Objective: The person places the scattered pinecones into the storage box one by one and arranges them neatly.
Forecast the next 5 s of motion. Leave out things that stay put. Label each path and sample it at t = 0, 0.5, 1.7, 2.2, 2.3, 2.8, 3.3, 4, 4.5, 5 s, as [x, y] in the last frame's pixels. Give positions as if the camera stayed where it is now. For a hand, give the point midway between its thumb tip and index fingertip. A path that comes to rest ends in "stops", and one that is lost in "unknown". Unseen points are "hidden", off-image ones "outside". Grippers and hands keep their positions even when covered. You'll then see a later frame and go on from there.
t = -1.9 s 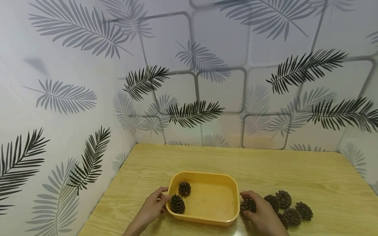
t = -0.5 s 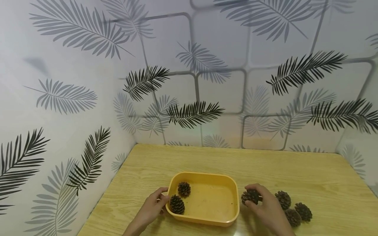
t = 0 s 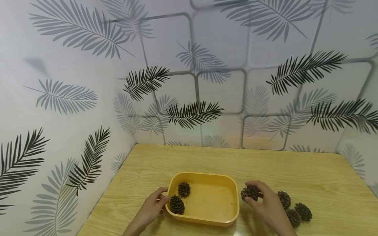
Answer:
brown pinecone: [250, 193] [245, 190] [230, 189] [226, 188] [225, 188] [222, 187] [219, 187] [214, 187] [211, 187] [208, 186]
right hand: [241, 184] [237, 181] [223, 180] [219, 179] [218, 179] [217, 177] [214, 178] [209, 178] [206, 179] [203, 178]

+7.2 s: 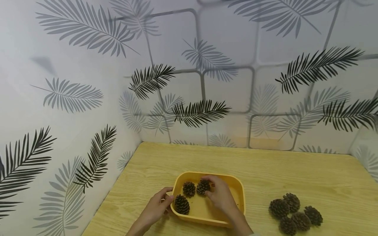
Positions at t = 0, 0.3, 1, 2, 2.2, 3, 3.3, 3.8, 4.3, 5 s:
right hand: [204, 180] [204, 179] [205, 180] [213, 181] [215, 183] [228, 185] [232, 186] [239, 188] [250, 191] [263, 190]

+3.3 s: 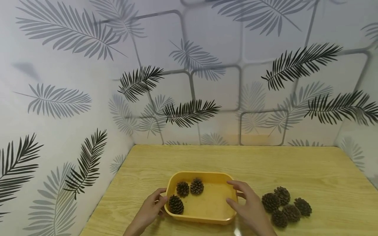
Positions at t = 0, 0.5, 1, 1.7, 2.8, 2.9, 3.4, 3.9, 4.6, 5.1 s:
large dark pinecone: [270, 203] [270, 203] [270, 203] [270, 203] [270, 203] [270, 203] [270, 200] [269, 200] [264, 198] [260, 196]
right hand: [224, 184] [231, 185] [241, 187] [254, 185] [266, 188] [265, 188] [261, 189] [260, 191] [256, 188] [253, 185]

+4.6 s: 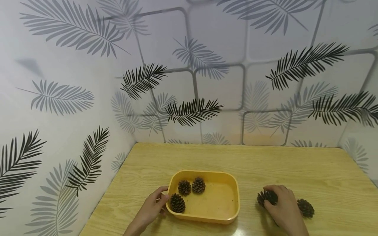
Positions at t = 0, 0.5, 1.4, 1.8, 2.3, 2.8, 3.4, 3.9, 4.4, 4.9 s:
large dark pinecone: [267, 198] [263, 196] [257, 189] [251, 187] [236, 189] [225, 190] [216, 193] [206, 198] [200, 202] [197, 203]
right hand: [258, 188] [255, 185] [250, 178] [244, 177] [231, 179] [219, 181] [210, 184] [201, 189] [194, 193] [192, 195]

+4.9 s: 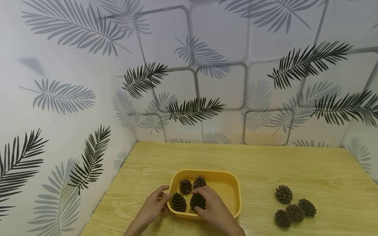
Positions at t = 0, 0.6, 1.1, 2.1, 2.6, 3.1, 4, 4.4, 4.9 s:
right hand: [193, 194] [193, 195] [193, 195] [195, 193] [196, 190] [203, 190] [215, 189] [221, 188] [231, 189]

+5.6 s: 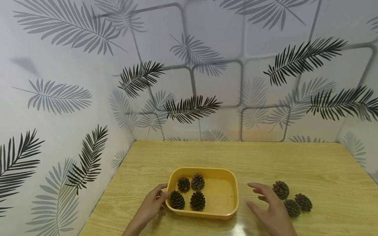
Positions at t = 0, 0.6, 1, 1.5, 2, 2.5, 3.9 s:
dark round pinecone: [279, 213] [279, 213] [279, 213] [279, 213] [277, 214] [273, 219] [260, 203]
right hand: [243, 186] [257, 190] [266, 193] [269, 198] [263, 203] [258, 207] [250, 194]

